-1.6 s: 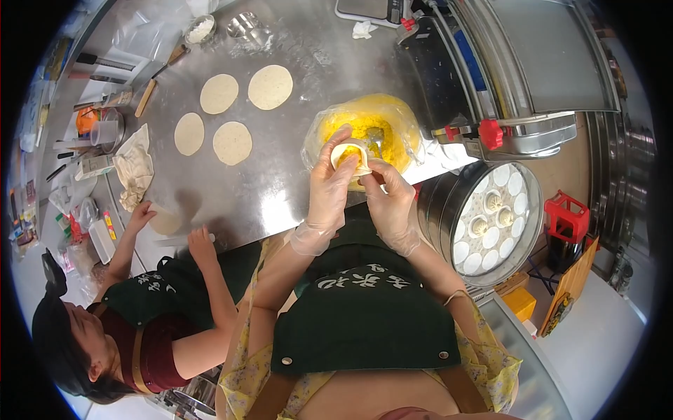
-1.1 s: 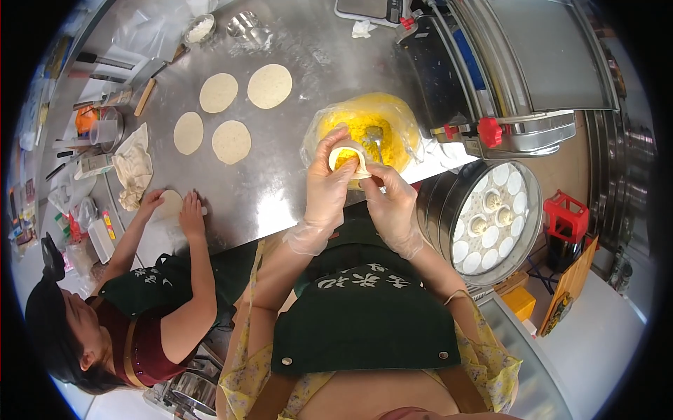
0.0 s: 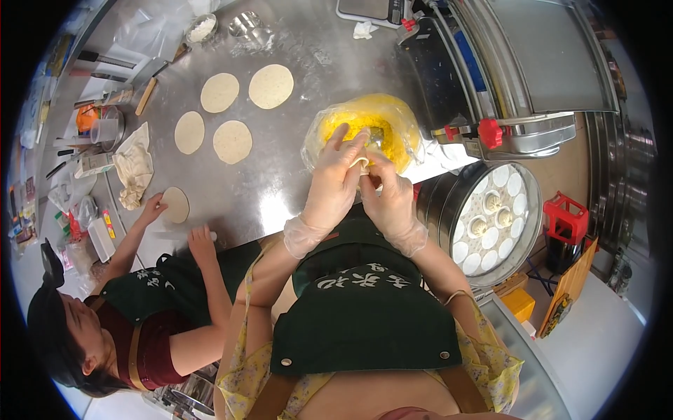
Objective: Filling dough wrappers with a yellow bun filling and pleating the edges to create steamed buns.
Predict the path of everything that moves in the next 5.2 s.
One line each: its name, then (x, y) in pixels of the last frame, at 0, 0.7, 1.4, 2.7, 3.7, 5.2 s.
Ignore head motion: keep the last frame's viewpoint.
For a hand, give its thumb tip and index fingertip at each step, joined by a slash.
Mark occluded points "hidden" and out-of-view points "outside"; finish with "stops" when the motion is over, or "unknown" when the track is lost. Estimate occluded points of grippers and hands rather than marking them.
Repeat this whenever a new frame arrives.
pleated bun with yellow filling: (359, 166) (359, 166) (354, 165) (377, 174) (322, 242) (305, 204)
left hand: (353, 162)/(360, 132) (357, 161)/(364, 137) (322, 143)/(356, 134) (334, 170)/(378, 140) (294, 222)/(335, 211) (284, 227)/(285, 193)
right hand: (365, 174)/(367, 166) (366, 171)/(370, 161) (371, 178)/(376, 168) (387, 190)/(394, 163) (326, 250)/(321, 232) (330, 204)/(325, 185)

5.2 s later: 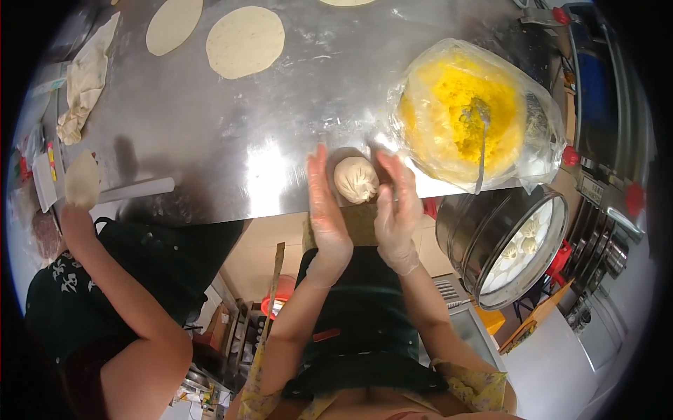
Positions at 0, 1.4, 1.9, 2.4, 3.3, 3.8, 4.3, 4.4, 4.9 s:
left hand: (319, 219)/(316, 149) (349, 204)/(307, 162) (361, 201)/(316, 160) (338, 225)/(320, 156) unknown
right hand: (388, 188)/(391, 156) (390, 184)/(386, 163) (386, 207)/(376, 193) (406, 234)/(405, 150) (396, 220)/(384, 150) (403, 216)/(386, 149) (408, 214)/(386, 149) (401, 213)/(381, 151) (416, 210)/(388, 149)

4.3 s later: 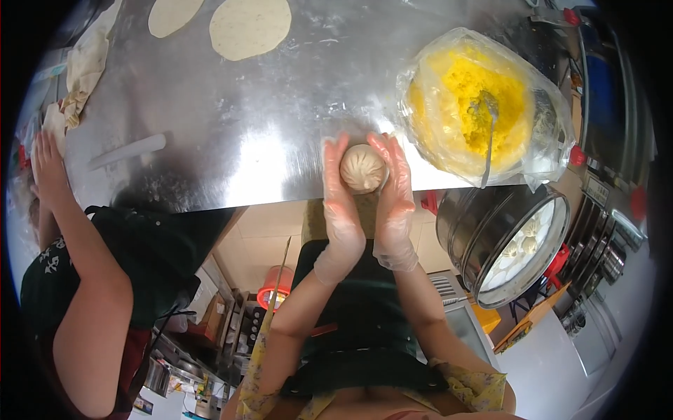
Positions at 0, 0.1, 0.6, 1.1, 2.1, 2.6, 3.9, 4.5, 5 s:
left hand: (322, 204)/(331, 137) (341, 202)/(343, 134) (327, 203)/(342, 138) (304, 159)/(290, 128) (294, 162)/(277, 133) unknown
right hand: (412, 204)/(390, 138) (405, 203)/(385, 140) (420, 201)/(392, 138) (443, 194)/(453, 182) (456, 118)/(463, 95) (452, 108)/(455, 84) (502, 138)/(516, 112) (381, 190)/(389, 182) (400, 196)/(405, 186)

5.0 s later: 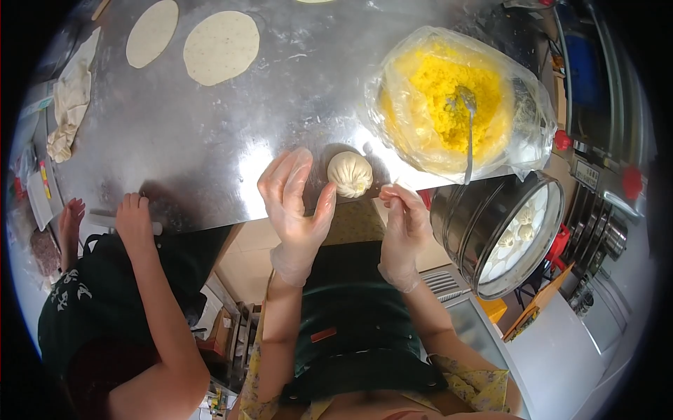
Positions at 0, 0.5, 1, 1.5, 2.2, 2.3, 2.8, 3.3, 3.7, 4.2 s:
pleated bun with yellow filling: (349, 174) (349, 174) (349, 174) (345, 175) (374, 210) (451, 241) (516, 258) (518, 250) stops
left hand: (333, 184)/(318, 159) (320, 204)/(311, 178) (332, 205)/(310, 179) (331, 199)/(303, 169) (292, 174)/(268, 147) (296, 161)/(273, 136) (261, 134)/(244, 118) (259, 133)/(248, 116) (305, 144)/(303, 129) (313, 135)/(297, 121)
right hand: (383, 201)/(387, 191) (380, 211)/(383, 189) (385, 210)/(388, 189) (366, 202)/(362, 163) (368, 215)/(364, 194) (422, 250)/(441, 221) (497, 255)/(510, 254) (499, 264)/(514, 262) (490, 256)/(498, 240) (349, 47)/(350, 27)

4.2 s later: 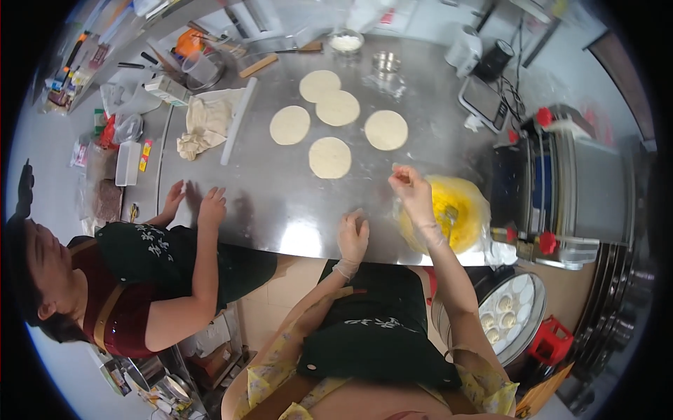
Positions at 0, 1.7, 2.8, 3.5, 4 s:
round dough wrapper: (338, 107) (334, 149) (395, 215) (390, 213) (400, 217)
left hand: (364, 222)/(357, 212) (297, 187)/(299, 179) (381, 195)/(398, 183) (378, 193)/(398, 184) (391, 195)/(410, 192)
right hand: (391, 181)/(394, 171) (358, 144)/(359, 136) (445, 246)/(452, 236) (457, 232)/(461, 214) (458, 237)/(458, 234)

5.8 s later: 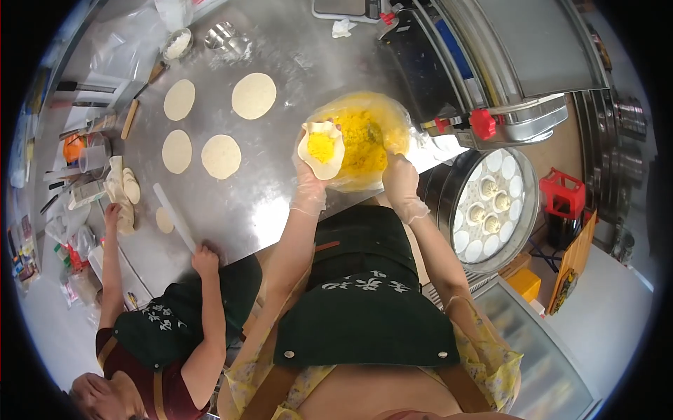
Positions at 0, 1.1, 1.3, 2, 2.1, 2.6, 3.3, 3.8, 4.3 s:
round dough wrapper: (321, 149) (350, 141) (354, 140) (348, 143) (348, 144) (347, 146) (336, 149) (305, 154) (324, 150)
metal spoon: (380, 140) (374, 149) (361, 140) (370, 149) (364, 143) (360, 155) (374, 135) (354, 140) (369, 146)
left hand: (303, 128)/(322, 122) (326, 124)/(345, 117) (333, 121)/(350, 115) (330, 122)/(349, 117) (330, 121)/(347, 117) (330, 122)/(350, 119) (318, 127)/(336, 122) (286, 133)/(301, 131) (304, 129)/(323, 124)
right hand: (390, 164)/(389, 150) (376, 175)/(376, 154) (369, 177)/(369, 153) (381, 175)/(377, 153) (381, 177)/(379, 156) (380, 184)/(372, 166) (390, 171)/(385, 150) (359, 157)/(352, 149) (377, 162)/(372, 151)

